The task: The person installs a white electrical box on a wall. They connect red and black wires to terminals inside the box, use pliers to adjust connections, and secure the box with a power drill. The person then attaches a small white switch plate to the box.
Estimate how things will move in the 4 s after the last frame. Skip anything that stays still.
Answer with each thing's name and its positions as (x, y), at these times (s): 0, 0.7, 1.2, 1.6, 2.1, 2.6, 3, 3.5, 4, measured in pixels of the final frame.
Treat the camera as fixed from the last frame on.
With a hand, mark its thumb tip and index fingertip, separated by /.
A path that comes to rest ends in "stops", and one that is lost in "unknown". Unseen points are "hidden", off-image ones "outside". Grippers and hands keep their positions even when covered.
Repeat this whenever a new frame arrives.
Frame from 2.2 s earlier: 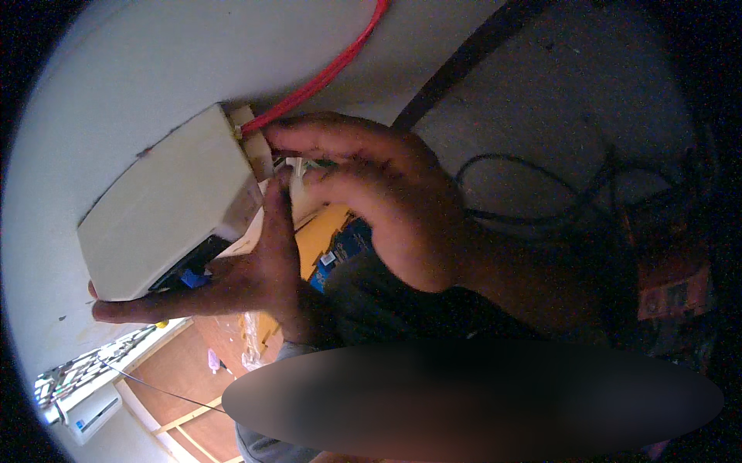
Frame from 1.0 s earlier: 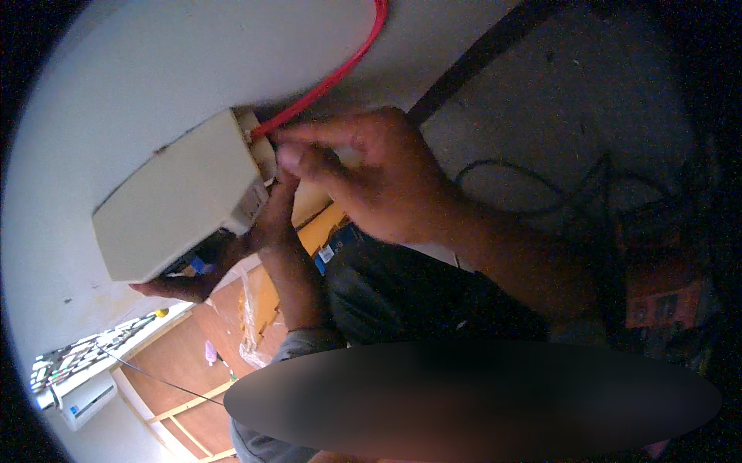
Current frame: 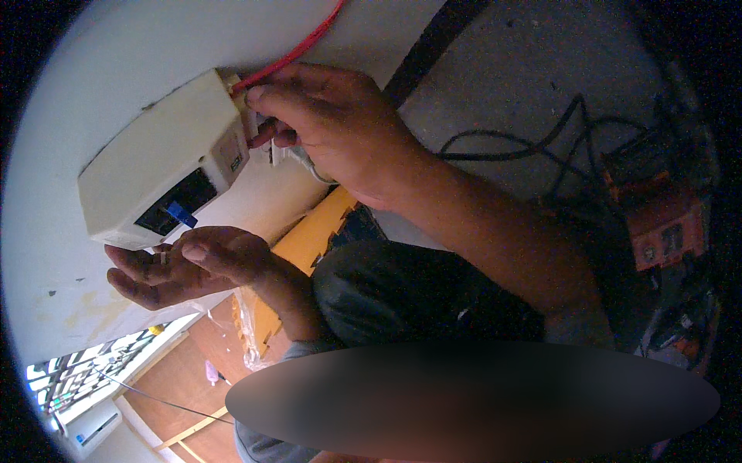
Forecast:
left hand: (183, 236)/(107, 276) (246, 150)/(96, 257) (249, 163)/(95, 256) (222, 196)/(97, 248) (297, 148)/(331, 102) (298, 295)/(404, 221) (353, 280)/(370, 217) (361, 370)/(373, 355) (363, 376)/(373, 367)
right hand: (257, 94)/(245, 100) (298, 50)/(298, 61) (256, 101)/(243, 102) (261, 89)/(250, 101) (180, 195)/(97, 77) unknown

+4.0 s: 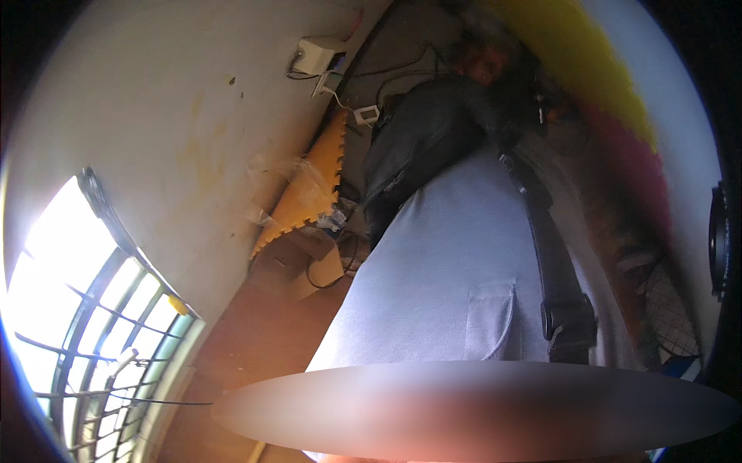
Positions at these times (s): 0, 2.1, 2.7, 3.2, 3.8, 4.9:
left hand: (381, 230)/(383, 230) (412, 393)/(408, 401) (348, 58)/(353, 44) (340, 34)/(348, 23) (339, 43)/(341, 34) (332, 49)/(338, 42)
right hand: (544, 231)/(544, 223) (492, 413)/(499, 434) (315, 56)/(330, 16) (316, 49)/(329, 19) (352, 17)/(351, 16) (344, 14)/(346, 11)

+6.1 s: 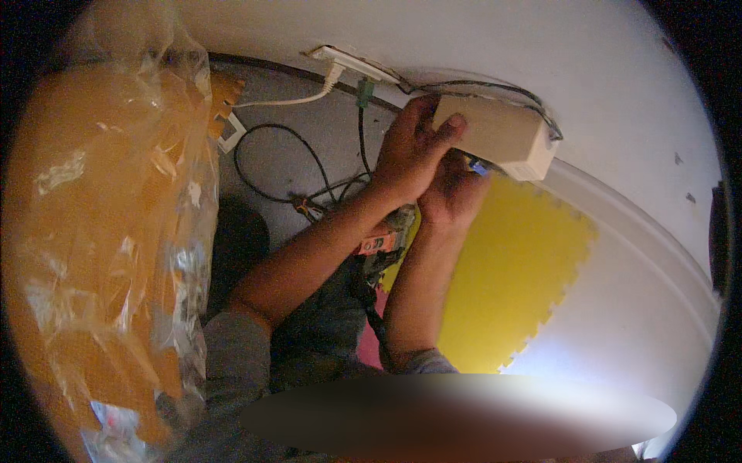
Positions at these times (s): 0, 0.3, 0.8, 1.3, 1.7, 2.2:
small white cover plate with label: hidden hidden hidden (422, 109) (418, 113) (381, 170)
left hand: (461, 121)/(445, 104) (458, 120)/(442, 99) (482, 129)/(459, 105) (422, 82)/(435, 96) (415, 93)/(430, 96) (374, 166)/(383, 166)
right hand: (489, 145)/(470, 118) (503, 159)/(480, 128) (491, 129)/(517, 148) (460, 194)/(449, 179) (389, 229)/(380, 227) (378, 240)/(377, 228)

